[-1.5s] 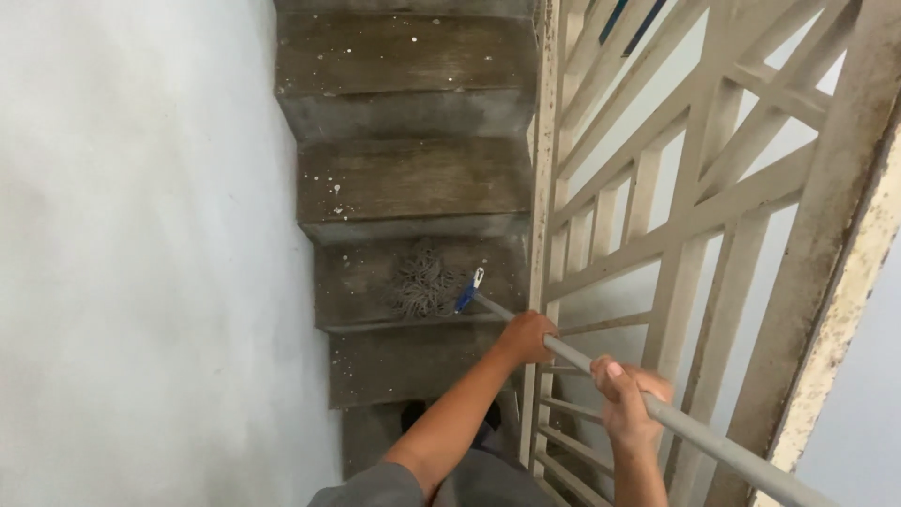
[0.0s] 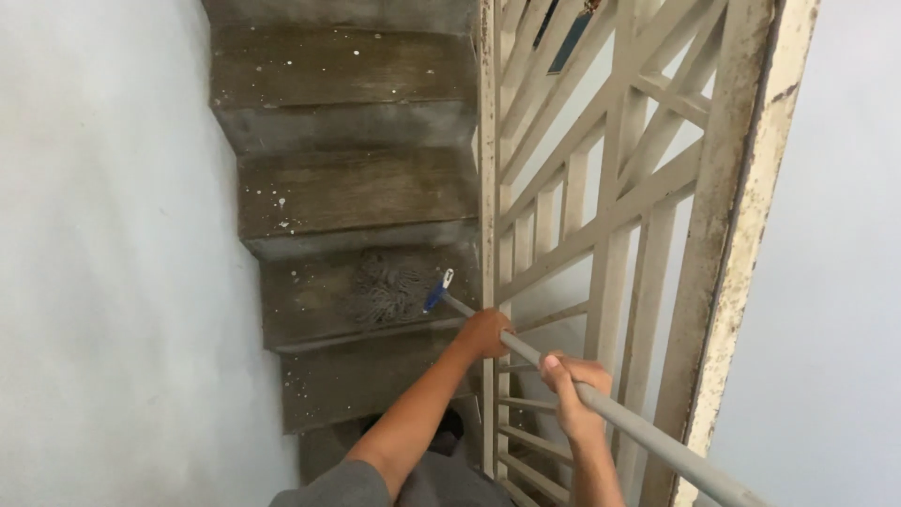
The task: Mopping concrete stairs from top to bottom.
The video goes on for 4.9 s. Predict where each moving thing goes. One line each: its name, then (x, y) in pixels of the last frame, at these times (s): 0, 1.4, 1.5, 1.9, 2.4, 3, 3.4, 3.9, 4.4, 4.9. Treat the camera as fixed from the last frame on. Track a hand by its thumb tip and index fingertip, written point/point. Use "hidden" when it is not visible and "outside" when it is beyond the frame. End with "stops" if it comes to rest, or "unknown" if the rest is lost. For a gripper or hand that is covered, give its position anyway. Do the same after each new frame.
grey string mop with long handle: (521, 348) (463, 320) (486, 319) (553, 321) (497, 334) (396, 338) (458, 343) (526, 360) (482, 352) (387, 338)
left hand: (508, 346)/(507, 340) (441, 318)/(438, 315) (466, 319)/(464, 315) (529, 318)/(527, 312) (480, 331)/(478, 322) (387, 330)/(384, 327) (447, 334)/(443, 332) (514, 355)/(514, 339) (468, 345)/(465, 337) (381, 334)/(378, 330)
right hand: (552, 360)/(558, 390) (505, 324)/(511, 346) (533, 324)/(541, 347) (601, 330)/(604, 355) (535, 346)/(546, 368) (412, 350)/(430, 366) (484, 362)/(497, 383) (558, 387)/(568, 412) (515, 381)/(527, 399) (403, 355)/(425, 366)

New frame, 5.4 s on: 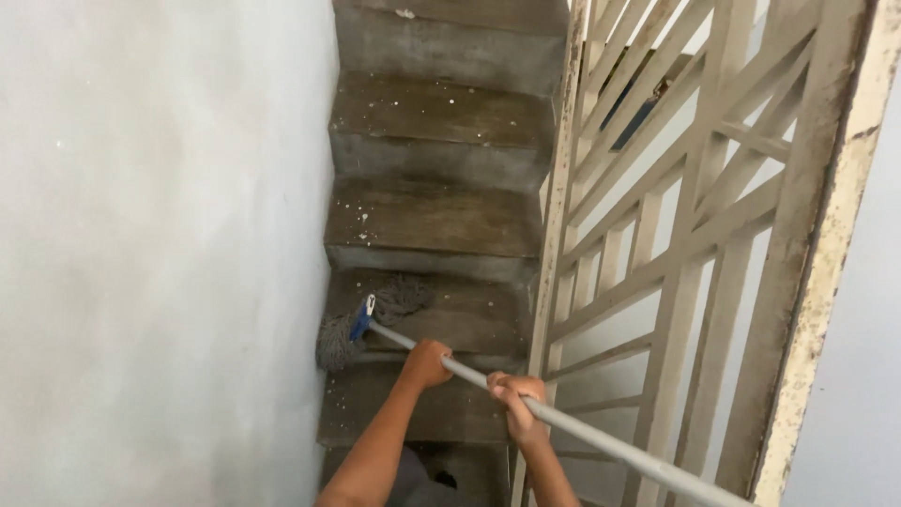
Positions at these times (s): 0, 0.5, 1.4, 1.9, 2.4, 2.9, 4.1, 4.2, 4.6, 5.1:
grey string mop with long handle: (467, 373) (474, 358) (459, 322) (463, 314) (484, 306) (507, 314) (471, 347) (458, 351) (508, 367) (592, 402)
left hand: (450, 368)/(449, 365) (460, 353)/(449, 355) (461, 312)/(437, 324) (459, 300)/(438, 314) (477, 286)/(451, 302) (492, 293)/(469, 300) (451, 344)/(455, 339) (442, 342)/(441, 342) (493, 354)/(491, 353) (566, 390)/(566, 383)
right hand: (498, 390)/(514, 405) (513, 357)/(521, 384) (495, 309)/(498, 337) (511, 307)/(519, 334) (547, 305)/(550, 332) (590, 333)/(584, 358) (513, 351)/(516, 378) (493, 360)/(500, 387) (547, 384)/(552, 413) (643, 424)/(640, 455)

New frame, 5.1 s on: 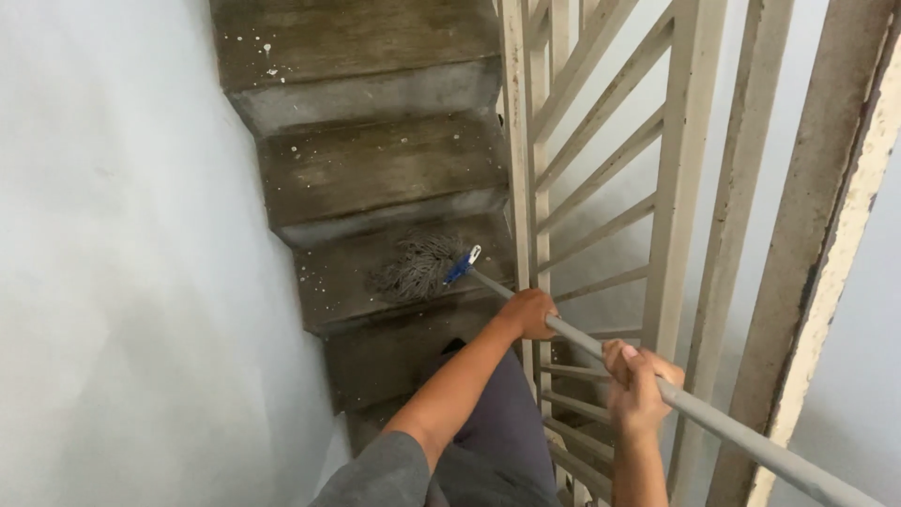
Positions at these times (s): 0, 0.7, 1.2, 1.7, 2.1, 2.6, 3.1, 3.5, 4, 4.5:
grey string mop with long handle: (577, 337) (501, 313) (500, 315) (585, 318) (618, 328) (530, 317) (515, 313) (602, 296) (575, 300) (469, 311)
left hand: (551, 330)/(551, 323) (481, 312)/(482, 305) (471, 314)/(472, 306) (563, 313)/(562, 310) (590, 328)/(588, 323) (507, 316)/(502, 313) (490, 317)/(485, 308) (574, 298)/(574, 295) (548, 304)/(540, 298) (447, 316)/(445, 310)
right hand: (630, 350)/(631, 382) (547, 311)/(555, 339) (550, 308)/(557, 335) (640, 328)/(645, 358) (679, 339)/(686, 369) (580, 314)/(595, 341) (565, 300)/(581, 324) (657, 288)/(668, 317) (631, 298)/(644, 322) (509, 301)/(523, 322)

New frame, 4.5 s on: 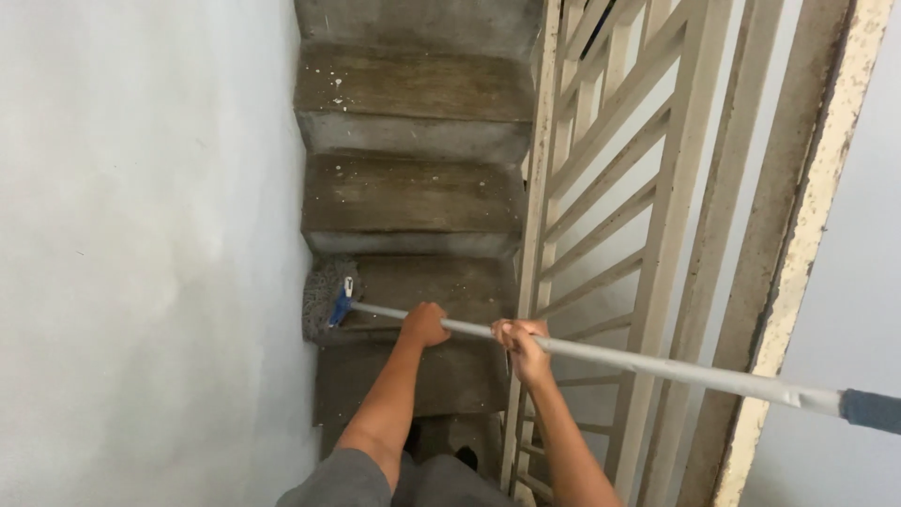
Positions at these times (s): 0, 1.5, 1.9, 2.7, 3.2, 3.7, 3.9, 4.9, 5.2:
grey string mop with long handle: (469, 328) (495, 339) (459, 335) (460, 334) (492, 316) (502, 314) (511, 320) (436, 327) (460, 330)
left hand: (446, 331)/(445, 324) (478, 338)/(473, 332) (442, 334)/(437, 329) (443, 325)/(445, 320) (476, 295)/(452, 296) (471, 294)/(470, 288) (474, 299)/(477, 292) (423, 324)/(417, 319) (444, 330)/(442, 326)
right hand: (509, 323)/(520, 345) (537, 346)/(550, 367) (494, 343)/(506, 364) (496, 344)/(502, 373) (557, 360)/(569, 385) (572, 356)/(575, 383) (590, 361)/(587, 388) (473, 324)/(478, 352) (502, 329)/(511, 361)

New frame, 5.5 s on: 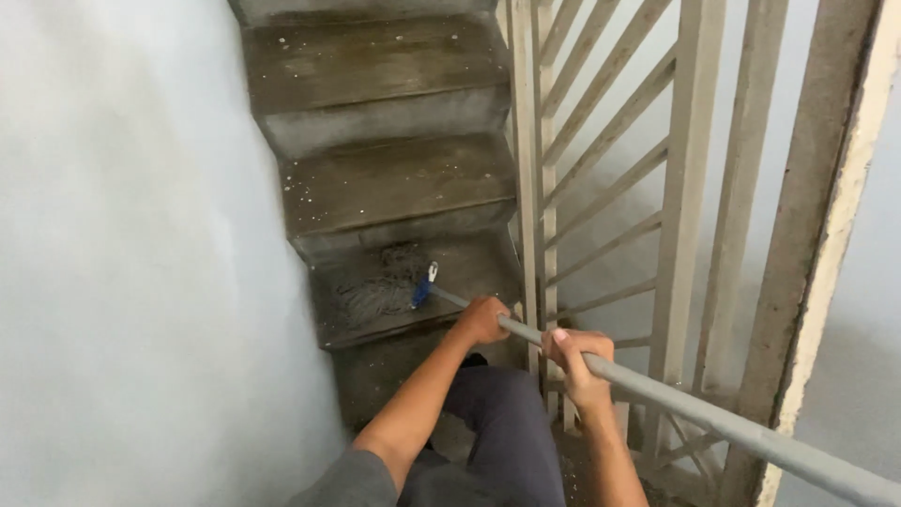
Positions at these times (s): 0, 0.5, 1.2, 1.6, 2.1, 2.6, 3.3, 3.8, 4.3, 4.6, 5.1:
grey string mop with long handle: (522, 330) (564, 335) (446, 342) (454, 337) (535, 325) (632, 312) (498, 306) (587, 303) (625, 289) (575, 292) (514, 304)
left hand: (506, 331)/(501, 328) (547, 334)/(542, 329) (429, 340)/(428, 335) (432, 337)/(429, 332) (504, 325)/(501, 318) (597, 316)/(587, 313) (462, 312)/(458, 304) (549, 306)/(553, 302) (595, 297)/(584, 292) (543, 300)/(537, 293) (477, 310)/(474, 306)
right hand: (560, 331)/(568, 363) (608, 342)/(617, 372) (480, 342)/(491, 367) (489, 345)/(507, 362) (586, 329)/(603, 351) (701, 323)/(721, 350) (554, 307)/(577, 315) (649, 305)/(666, 323) (688, 300)/(714, 315) (637, 304)/(662, 312) (573, 302)/(592, 311)

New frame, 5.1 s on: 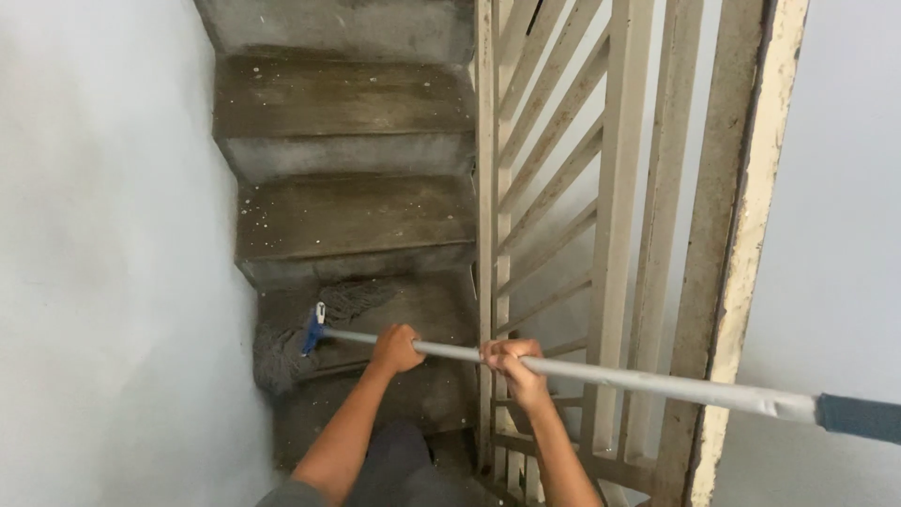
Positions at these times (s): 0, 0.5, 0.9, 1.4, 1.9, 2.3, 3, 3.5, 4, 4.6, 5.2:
grey string mop with long handle: (449, 351) (502, 350) (488, 363) (388, 356) (427, 363) (492, 364) (427, 359) (359, 355) (350, 363) (365, 355) (359, 358)
left hand: (420, 350)/(418, 345) (485, 346)/(483, 340) (483, 348)/(478, 339) (378, 349)/(376, 343) (416, 353)/(412, 345) (480, 358)/(477, 348) (415, 354)/(412, 351) (352, 359)/(350, 358) (345, 357)/(326, 360) (354, 356)/(349, 350) (357, 362)/(346, 352)
right hand: (496, 360)/(517, 370) (529, 377)/(559, 394) (496, 401)/(528, 418) (401, 388)/(430, 391) (446, 394)/(472, 405) (501, 397)/(529, 415) (446, 387)/(476, 393) (373, 370)/(403, 367) (367, 365)/(392, 375) (376, 361)/(398, 377) (386, 373)/(409, 387)

